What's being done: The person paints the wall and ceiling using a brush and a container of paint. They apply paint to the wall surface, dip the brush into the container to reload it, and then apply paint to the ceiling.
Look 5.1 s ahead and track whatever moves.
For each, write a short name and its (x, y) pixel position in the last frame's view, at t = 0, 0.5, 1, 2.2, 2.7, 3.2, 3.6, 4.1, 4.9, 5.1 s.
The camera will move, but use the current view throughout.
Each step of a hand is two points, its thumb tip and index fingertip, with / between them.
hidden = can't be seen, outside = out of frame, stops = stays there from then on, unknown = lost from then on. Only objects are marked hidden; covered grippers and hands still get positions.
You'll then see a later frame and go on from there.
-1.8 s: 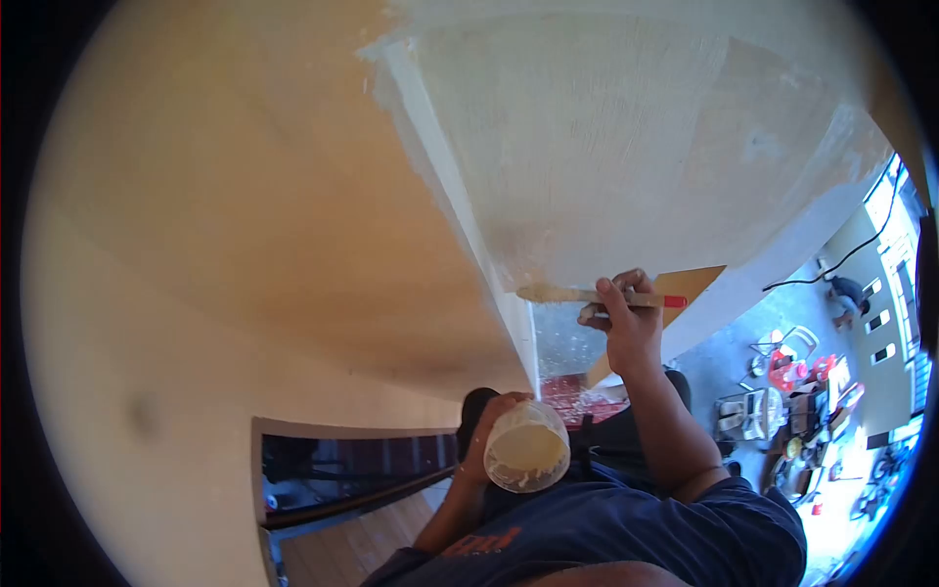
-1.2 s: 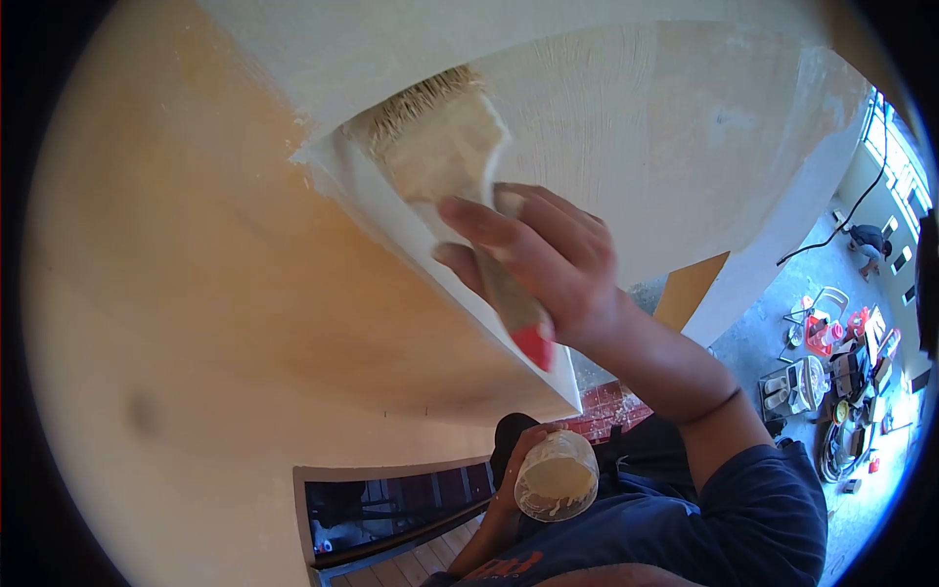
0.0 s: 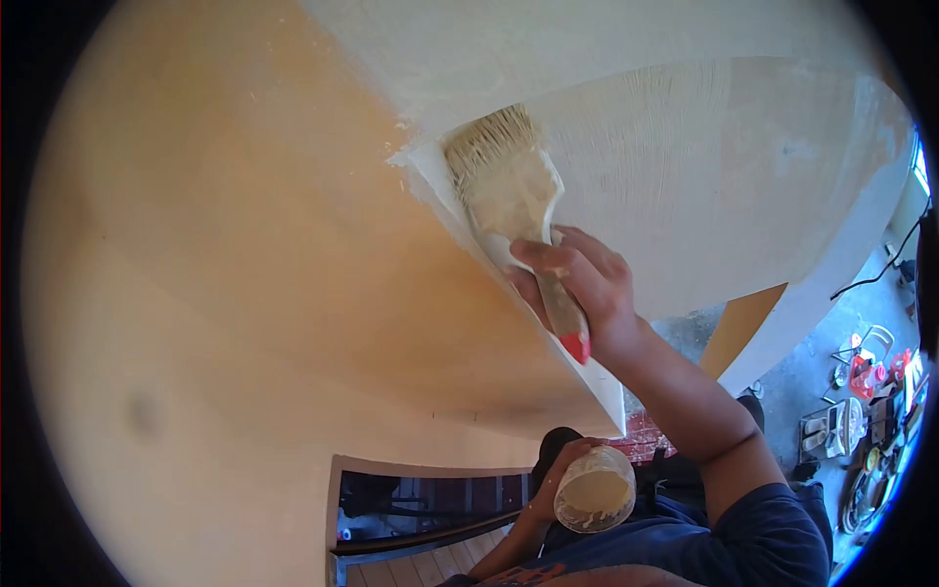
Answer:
wide paintbrush with red-tipped handle: (521, 223) (529, 215) (599, 366) (619, 329) (578, 316) (583, 326) (593, 324) (579, 332) (602, 346) (598, 339)
left hand: (579, 457)/(594, 440) (577, 462)/(592, 445) (576, 454)/(601, 446) (603, 520)/(589, 451) (601, 518)/(583, 451) (598, 517)/(576, 451) (601, 516)/(584, 448) (581, 482)/(580, 453) (593, 515)/(575, 449) (593, 515)/(576, 450)
right hand: (514, 270)/(524, 248) (522, 267)/(532, 246) (589, 382)/(595, 380) (635, 363)/(633, 332) (598, 350)/(584, 336) (601, 352)/(579, 333) (609, 364)/(599, 351) (603, 366)/(580, 349) (620, 378)/(605, 362) (616, 376)/(592, 357)

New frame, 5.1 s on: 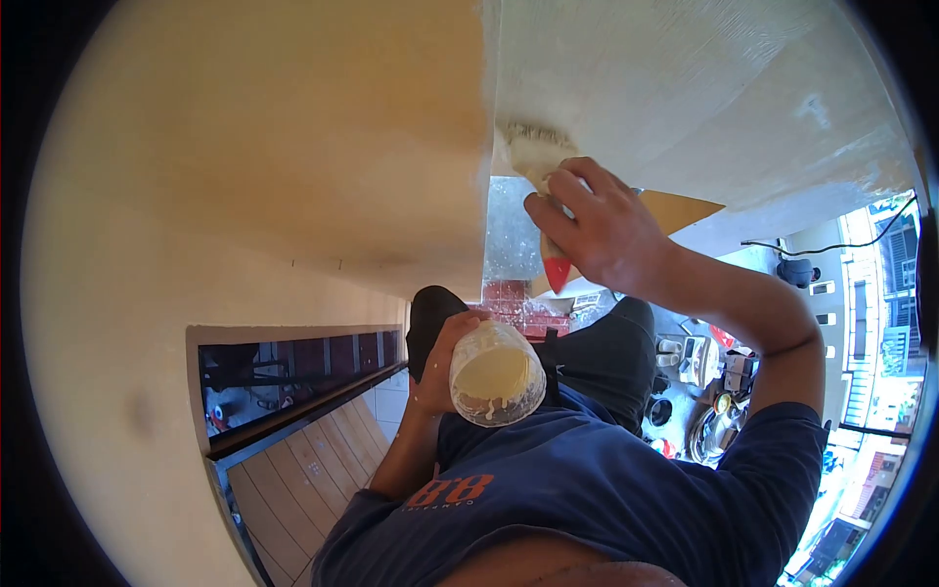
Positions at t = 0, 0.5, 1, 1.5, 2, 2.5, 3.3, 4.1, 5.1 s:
wide paintbrush with red-tipped handle: (544, 182) (518, 225) (512, 225) (525, 205) (625, 206) (553, 216) (535, 228) (578, 275) (540, 196)
left hand: (496, 403)/(476, 320) (501, 404)/(478, 319) (504, 403)/(481, 319) (503, 406)/(482, 318) (469, 332)/(486, 312) (474, 330)/(483, 309) (477, 345)/(477, 312) (498, 410)/(481, 306) (504, 401)/(478, 309)
right hand: (556, 234)/(534, 202) (523, 273)/(513, 253) (512, 269)/(505, 248) (534, 260)/(521, 240) (611, 262)/(609, 232) (554, 260)/(547, 242) (532, 281)/(527, 263) (574, 290)/(581, 271) (530, 238)/(534, 228)

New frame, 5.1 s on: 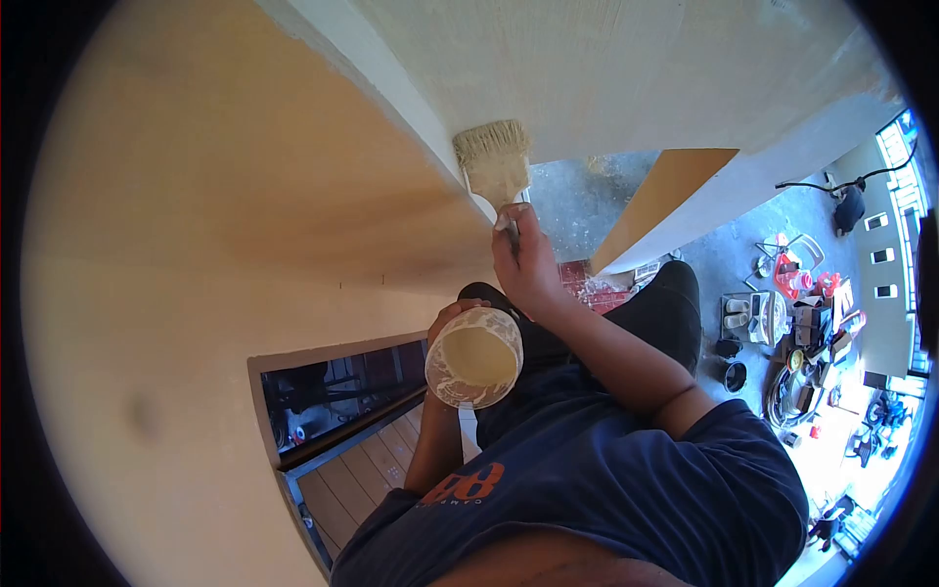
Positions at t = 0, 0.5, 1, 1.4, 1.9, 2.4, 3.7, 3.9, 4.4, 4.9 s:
wide paintbrush with red-tipped handle: (500, 188) (509, 210) (491, 195) (521, 219) (511, 164) (499, 189) (560, 293) (565, 280) (579, 259) (580, 264)
clear plastic paint container: (474, 358) (474, 359) (475, 358) (476, 360) (472, 359) (488, 356) (486, 358) (481, 362) (503, 326) (497, 337)
left hand: (500, 391)/(467, 306) (503, 391)/(466, 309) (471, 327)/(479, 310) (510, 388)/(469, 306) (465, 323)/(481, 303) (481, 336)/(500, 309) (471, 339)/(472, 300) (466, 323)/(488, 310) (526, 364)/(492, 277) (512, 342)/(499, 283)
right hand: (500, 230)/(501, 220) (508, 240)/(511, 224) (484, 245)/(494, 220) (520, 253)/(525, 234) (502, 225)/(509, 201) (506, 244)/(509, 221) (570, 285)/(558, 284) (556, 300)/(562, 281) (571, 267)/(577, 252) (577, 271)/(581, 271)

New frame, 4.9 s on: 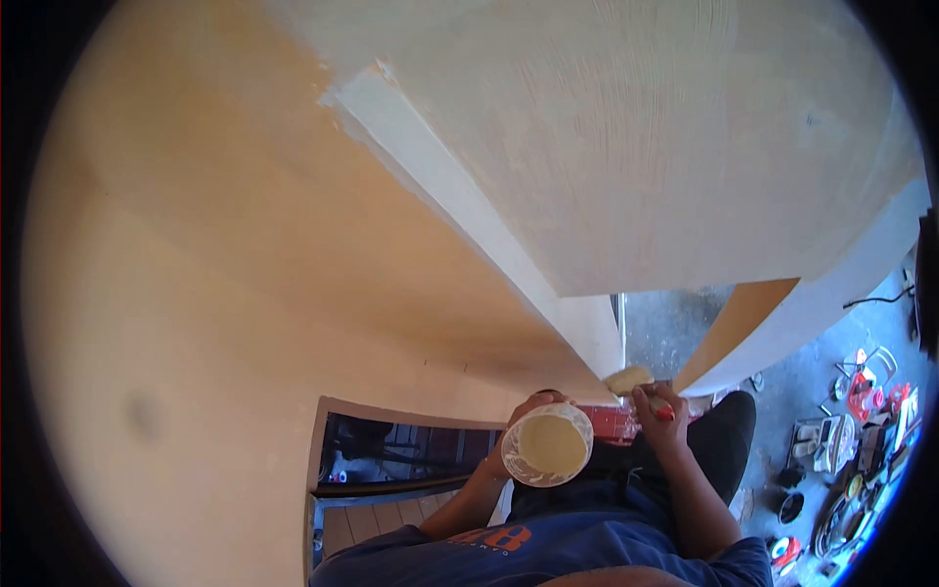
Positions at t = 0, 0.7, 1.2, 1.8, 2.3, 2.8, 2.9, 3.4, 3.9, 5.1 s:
wide paintbrush with red-tipped handle: (641, 390) (584, 312) (599, 333) (596, 317) (602, 325) (639, 294) (644, 294) (637, 305) (606, 329) (629, 304)
clear plastic paint container: (547, 445) (528, 446) (533, 444) (536, 444) (536, 442) (537, 444) (536, 444) (540, 444) (541, 445) (557, 441)
left hand: (559, 451)/(561, 398) (529, 426)/(537, 403) (543, 477)/(539, 399) (558, 474)/(550, 396) (557, 475)/(546, 395) (552, 478)/(541, 397) (551, 478)/(541, 398) (554, 482)/(550, 397) (535, 430)/(541, 396) (550, 471)/(551, 395)
right hand: (637, 396)/(641, 397) (574, 347)/(579, 333) (583, 366)/(590, 351) (578, 327)/(587, 323) (586, 351)/(597, 343) (611, 322)/(627, 319) (617, 322)/(633, 319) (618, 317)/(631, 315) (592, 347)/(599, 349) (638, 332)/(648, 315)

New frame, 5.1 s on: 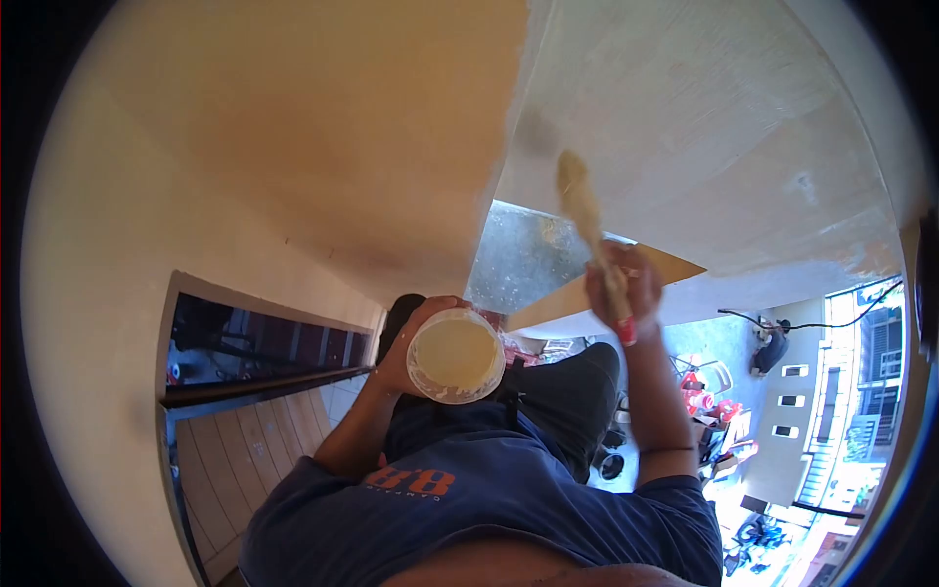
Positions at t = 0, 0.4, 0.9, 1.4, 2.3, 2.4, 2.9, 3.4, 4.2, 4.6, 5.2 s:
wide paintbrush with red-tipped handle: (591, 232) (604, 151) (520, 247) (564, 177) (591, 153) (544, 199) (694, 53) (521, 248) (538, 211) (598, 209) (629, 327)
clear plastic paint container: (456, 355) (458, 358) (453, 354) (446, 308) (446, 268) (447, 264) (452, 276) (449, 276) (439, 294) (444, 294) (433, 327)
left hand: (448, 387)/(453, 303) (447, 399)/(455, 302) (451, 395)/(448, 301) (467, 356)/(436, 274) (477, 317)/(443, 236) (476, 319)/(449, 243) (481, 331)/(451, 249) (478, 334)/(452, 253) (468, 347)/(445, 276) (473, 344)/(451, 273) (458, 385)/(434, 268)
right hand: (589, 261)/(611, 249) (605, 206)/(594, 180) (528, 278)/(514, 259) (567, 226)/(549, 205) (583, 211)/(569, 192) (550, 253)/(534, 237) (682, 121)/(684, 83) (529, 291)/(512, 280) (552, 245)/(534, 224) (595, 251)/(590, 235) (632, 329)/(638, 325)

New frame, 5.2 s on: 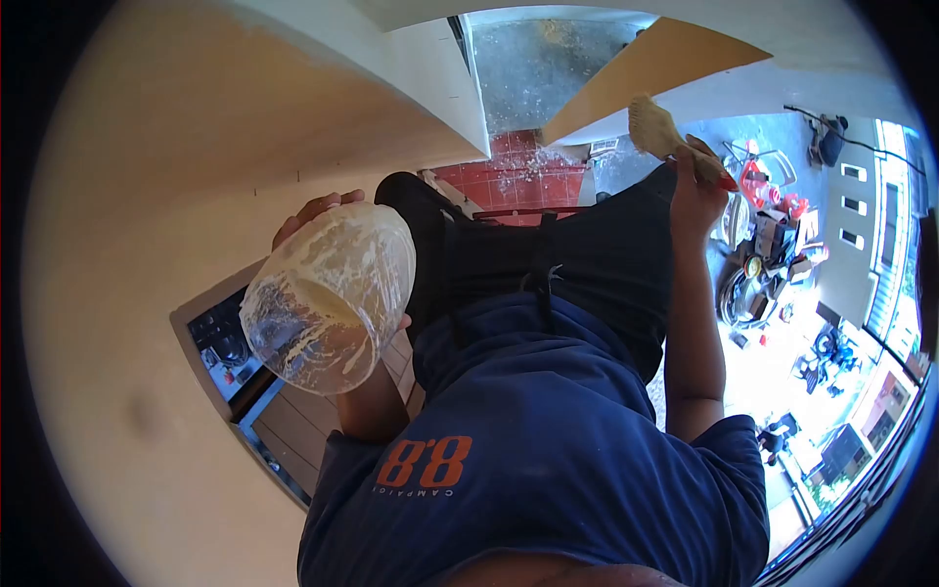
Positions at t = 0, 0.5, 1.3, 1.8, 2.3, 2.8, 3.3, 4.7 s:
wide paintbrush with red-tipped handle: (676, 145) (658, 174) (657, 183) (750, 223) (764, 387) (756, 380) (727, 284) (556, 147)
clear plastic paint container: (330, 298) (317, 278) (322, 271) (449, 303) (611, 337) (601, 372) (473, 350) (397, 301)
left hand: (408, 353)/(295, 212) (397, 323)/(337, 193) (382, 326)/(345, 205) (474, 384)/(419, 175) (559, 417)/(677, 215) (550, 442)/(671, 256) (491, 412)/(485, 228) (450, 361)/(383, 248)
right hand: (681, 149)/(689, 140) (681, 167)/(677, 168) (669, 180)/(669, 179) (762, 226)/(757, 222) (778, 401)/(775, 395) (764, 390)/(761, 380) (742, 294)/(730, 286) (567, 191)/(537, 145)

